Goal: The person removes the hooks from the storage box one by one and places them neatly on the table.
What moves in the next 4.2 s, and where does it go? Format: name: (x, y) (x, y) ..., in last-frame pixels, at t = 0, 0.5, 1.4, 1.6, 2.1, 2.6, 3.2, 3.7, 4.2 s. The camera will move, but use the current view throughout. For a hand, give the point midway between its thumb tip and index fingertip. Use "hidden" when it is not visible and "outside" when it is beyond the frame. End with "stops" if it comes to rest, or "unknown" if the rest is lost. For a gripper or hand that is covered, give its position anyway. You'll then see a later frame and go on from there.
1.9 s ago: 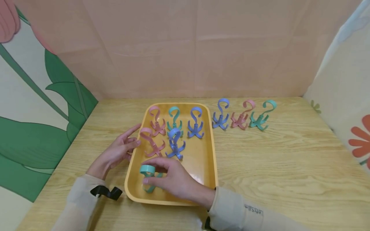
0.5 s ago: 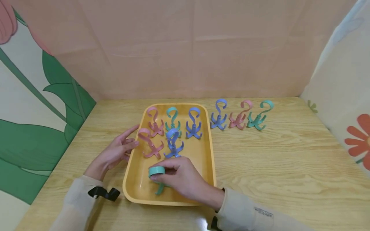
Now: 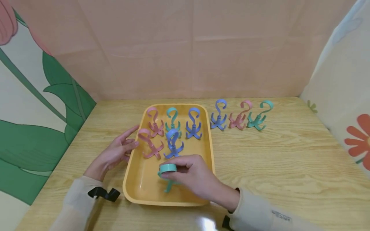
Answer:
teal plastic claw hook: (169, 177) (193, 164) (234, 148) (244, 145) (269, 140) (284, 133) (284, 119) (280, 116) (278, 115)
right hand: (168, 173) (196, 158) (243, 141) (255, 139) (279, 131) (294, 123) (293, 110) (290, 106) (289, 105)

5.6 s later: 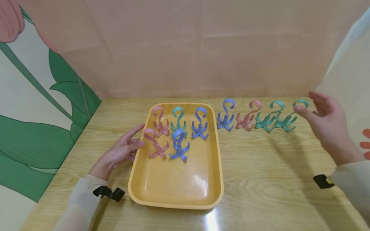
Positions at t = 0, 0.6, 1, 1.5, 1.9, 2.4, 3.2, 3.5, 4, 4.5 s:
right hand: (311, 99) (287, 108) (256, 121) (224, 133) (208, 132) (192, 134) (181, 140) stops

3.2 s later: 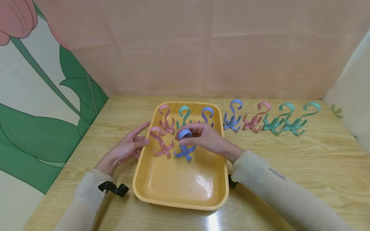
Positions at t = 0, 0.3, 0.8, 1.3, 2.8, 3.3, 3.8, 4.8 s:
blue plastic claw hook: (184, 146) (185, 148) (185, 148) (185, 148) (206, 142) (220, 139) (243, 140) (311, 142)
right hand: (186, 140) (186, 141) (186, 142) (186, 142) (208, 135) (225, 130) (252, 130) (324, 132)

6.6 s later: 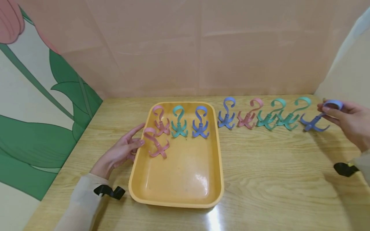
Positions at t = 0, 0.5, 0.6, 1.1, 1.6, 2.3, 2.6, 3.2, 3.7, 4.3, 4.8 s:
right hand: (331, 106) (328, 106) (328, 106) (327, 109) (328, 109) (338, 103) (345, 97) (342, 90) (303, 101) (255, 117) (217, 128)

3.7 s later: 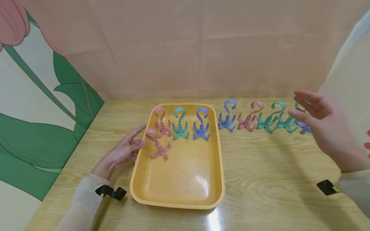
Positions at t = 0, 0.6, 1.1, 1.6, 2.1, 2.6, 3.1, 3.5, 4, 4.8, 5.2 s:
right hand: (303, 103) (256, 119) (218, 129) (187, 128) (169, 123) (158, 127) (157, 135) (157, 135) (156, 139) (157, 139) (157, 136)

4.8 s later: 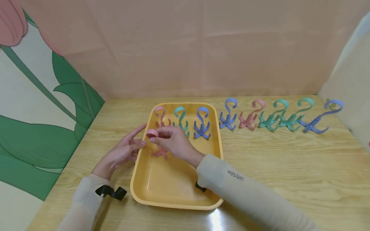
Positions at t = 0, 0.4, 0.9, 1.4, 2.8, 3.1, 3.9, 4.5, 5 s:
pink plastic claw hook: (158, 144) (158, 144) (160, 141) (159, 139) (193, 134) (204, 132) (230, 131) (237, 132) (236, 136)
right hand: (157, 139) (157, 136) (157, 132) (156, 130) (198, 122) (210, 121) (238, 119) (246, 121) (244, 125)

